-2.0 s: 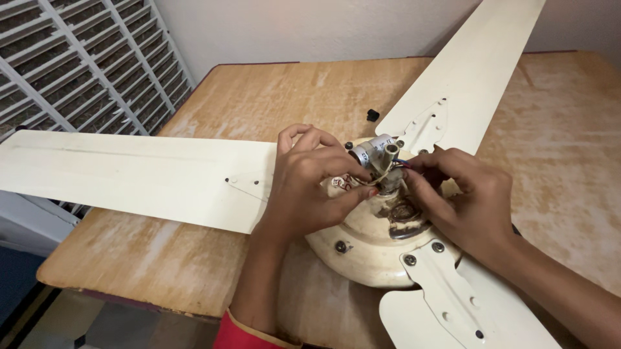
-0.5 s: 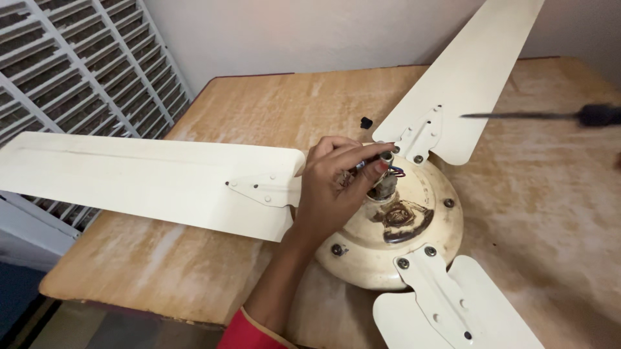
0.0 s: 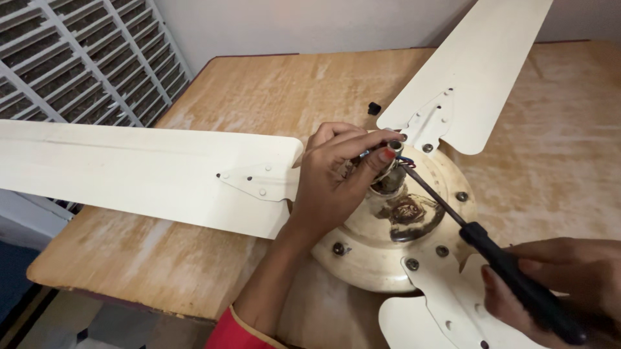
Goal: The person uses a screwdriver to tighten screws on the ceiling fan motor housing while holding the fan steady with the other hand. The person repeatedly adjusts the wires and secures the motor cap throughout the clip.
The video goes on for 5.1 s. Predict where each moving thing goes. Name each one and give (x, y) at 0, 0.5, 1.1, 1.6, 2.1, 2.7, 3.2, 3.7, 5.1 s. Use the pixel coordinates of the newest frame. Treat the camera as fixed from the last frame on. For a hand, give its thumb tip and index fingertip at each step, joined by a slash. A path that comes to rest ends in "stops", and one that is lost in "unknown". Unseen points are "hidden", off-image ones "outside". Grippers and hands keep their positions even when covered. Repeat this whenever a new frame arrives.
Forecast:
black-handled screwdriver: (483, 243) (473, 232) (474, 224) (474, 225) (477, 232) (475, 223) (475, 219) (478, 240) (449, 236)
silver cylindrical capacitor with wires: hidden hidden hidden hidden hidden hidden (367, 153) (366, 154) (417, 164)
right hand: (460, 232)/(447, 209) (496, 275)/(482, 261) (478, 244)/(517, 248) (472, 246)/(492, 245) (479, 272)/(482, 269) (478, 242)/(514, 247) (485, 254)/(478, 232) (493, 275)/(491, 253) (457, 267)/(477, 262)

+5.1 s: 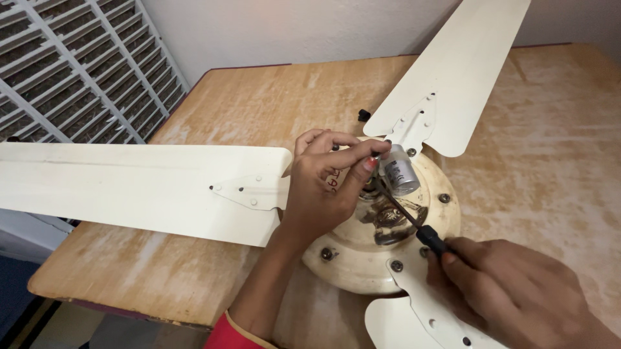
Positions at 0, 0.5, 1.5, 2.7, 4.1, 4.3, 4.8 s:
black-handled screwdriver: (430, 238) (434, 228) (446, 224) (461, 226) (529, 203) (519, 209) (507, 213)
silver cylindrical capacitor with wires: (398, 171) (396, 164) (398, 164) (392, 159) (382, 160) (385, 159) (388, 162)
left hand: (374, 162)/(385, 147) (373, 167)/(382, 146) (369, 181)/(384, 145) (385, 186)/(380, 145) (371, 179)/(369, 151) (375, 181)/(373, 148) (364, 172)/(369, 148)
right hand: (438, 267)/(456, 262) (441, 250)/(459, 236) (454, 243)/(462, 218) (469, 233)/(473, 214) (520, 212)/(532, 192) (516, 220)/(521, 202) (506, 212)/(521, 200)

